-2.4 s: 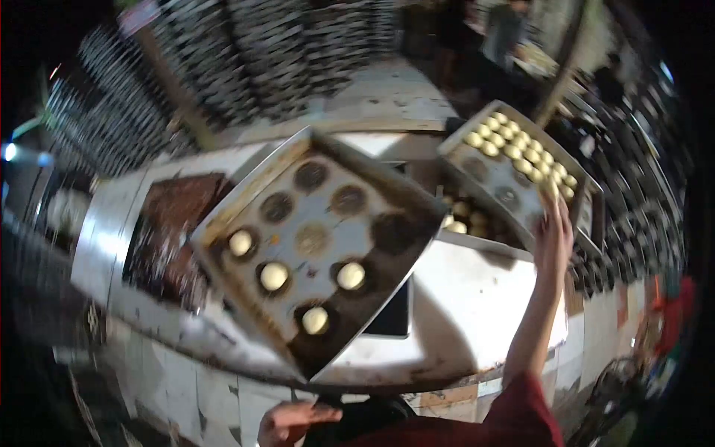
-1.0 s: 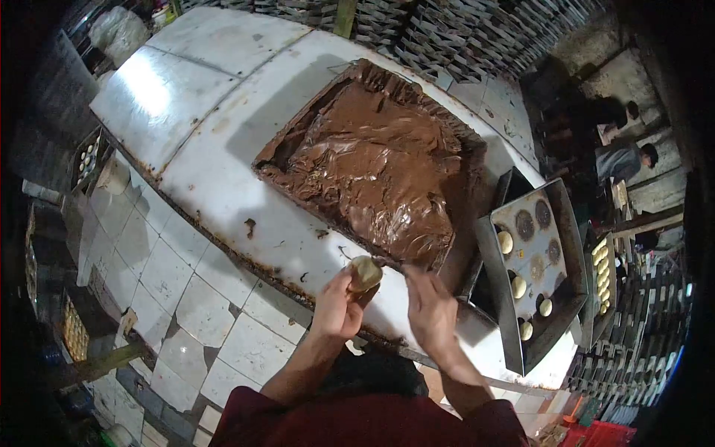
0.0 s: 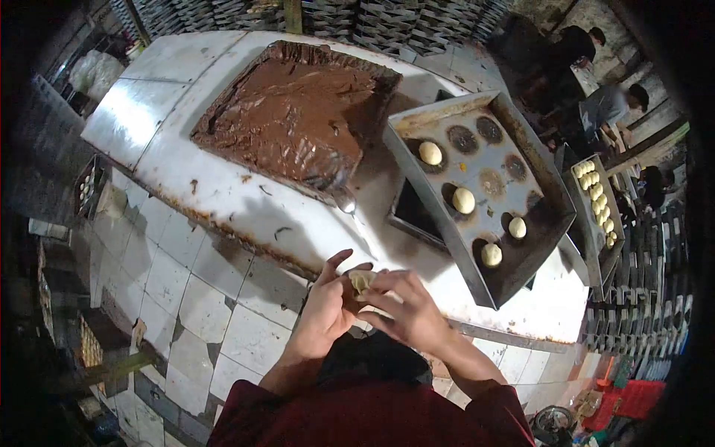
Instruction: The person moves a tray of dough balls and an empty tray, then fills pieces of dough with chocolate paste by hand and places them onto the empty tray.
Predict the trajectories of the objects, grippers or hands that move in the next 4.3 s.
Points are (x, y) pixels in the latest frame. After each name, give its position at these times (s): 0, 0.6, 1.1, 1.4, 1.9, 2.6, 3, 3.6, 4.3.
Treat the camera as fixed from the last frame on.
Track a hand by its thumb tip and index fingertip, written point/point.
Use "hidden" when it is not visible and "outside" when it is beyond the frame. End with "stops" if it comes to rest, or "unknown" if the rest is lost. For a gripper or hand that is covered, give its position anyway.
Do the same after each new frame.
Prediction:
pale dough ball: (359, 284) (453, 328) (387, 277) (370, 244) (421, 232) (498, 181) stops
pale dough ball: hidden hidden hidden hidden hidden hidden (627, 220) (619, 215) (319, 269)
left hand: (356, 278)/(357, 250) (484, 345)/(487, 328) (398, 294)/(407, 278) (374, 232)/(381, 217) (421, 198)/(435, 198) (402, 230)/(413, 215) (461, 281)/(472, 263) (508, 308)/(495, 289) (328, 280)/(331, 261)
right hand: (372, 308)/(374, 290) (486, 348)/(494, 340) (409, 300)/(416, 291) (387, 273)/(390, 256) (416, 246)/(435, 223) (518, 161)/(530, 155) (584, 187)/(586, 179) (609, 212)/(612, 211) (341, 220)/(359, 205)

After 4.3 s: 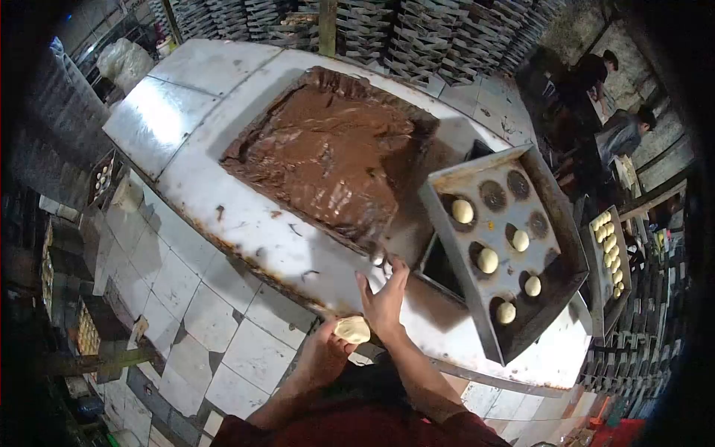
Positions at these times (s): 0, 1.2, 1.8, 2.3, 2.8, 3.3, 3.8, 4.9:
pale dough ball: (352, 330) (280, 218) (399, 331) (478, 397) (394, 391) (421, 409) (513, 412) (531, 282)
left hand: (355, 333)/(359, 315) (271, 229)/(290, 215) (386, 323)/(396, 301) (456, 382)/(461, 371) (390, 363)/(400, 345) (416, 402)/(425, 372) (507, 408)/(513, 398) (500, 297)/(511, 291)
right hand: (372, 276)/(391, 262) (379, 277)/(381, 258) (400, 348)/(401, 335) (468, 406)/(476, 396) (399, 418)/(400, 415) (419, 409)/(431, 407) (501, 418)/(509, 412) (513, 282)/(531, 261)

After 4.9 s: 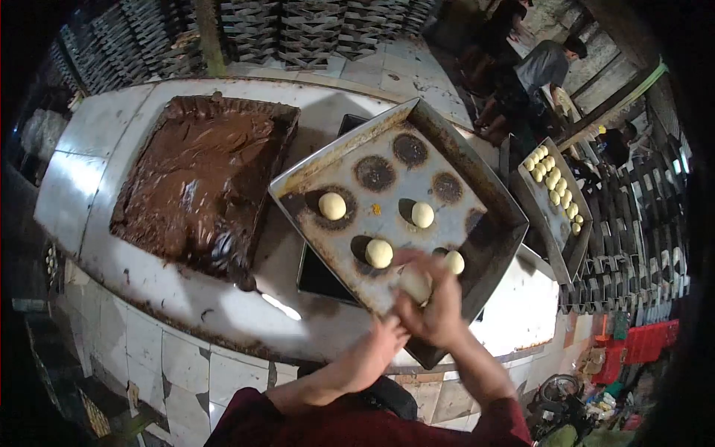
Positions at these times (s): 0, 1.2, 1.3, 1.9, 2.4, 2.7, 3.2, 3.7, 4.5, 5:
pale dough ball: (416, 284) (384, 169) stops
pale dough ball: (537, 175) (531, 172) (535, 171) (351, 391) (225, 332) (194, 321) (166, 267) (223, 333) (305, 407) (265, 409)
metal spoon: (274, 302) (274, 302) (274, 302) (274, 302) (224, 287) (207, 246) (241, 277) (274, 293) stops
left hand: (368, 315)/(402, 293) (408, 439)/(396, 398) (412, 439)/(395, 399) (340, 390)/(350, 375) (222, 349)/(219, 325) (175, 325)/(187, 310) (137, 268)/(153, 255) (201, 340)/(214, 304) (297, 413)/(293, 392) (255, 411)/(259, 395)
right hand: (389, 288)/(405, 260) (540, 164)/(534, 164) (550, 164)/(543, 162) (396, 416)/(392, 414) (203, 298)/(202, 290) (194, 254)/(199, 250) (235, 292)/(219, 278) (211, 320)/(216, 319) (324, 438)/(313, 410) (265, 428)/(258, 414)

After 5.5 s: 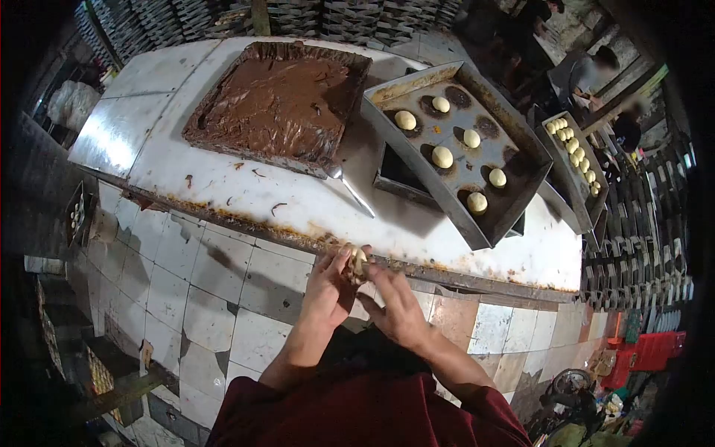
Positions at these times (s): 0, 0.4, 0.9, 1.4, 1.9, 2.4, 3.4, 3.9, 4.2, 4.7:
pale dough ball: (357, 266) (464, 286) (447, 278) (401, 252) (434, 271) (513, 313) (430, 210) (460, 235) (527, 287) (531, 277)
left hand: (347, 253)/(352, 247) (458, 294)/(461, 266) (440, 284)/(444, 267) (392, 246)/(396, 236) (439, 274)/(444, 253) (517, 326)/(528, 316) (429, 212)/(430, 201) (460, 237)/(462, 222) (524, 292)/(532, 281) (527, 276)/(531, 265)
right hand: (367, 296)/(370, 268) (467, 289)/(474, 280) (453, 291)/(462, 278) (411, 271)/(414, 254) (439, 292)/(446, 274) (509, 324)/(512, 311) (431, 228)/(435, 210) (466, 264)/(473, 255) (525, 293)/(529, 283) (532, 278)/(536, 267)

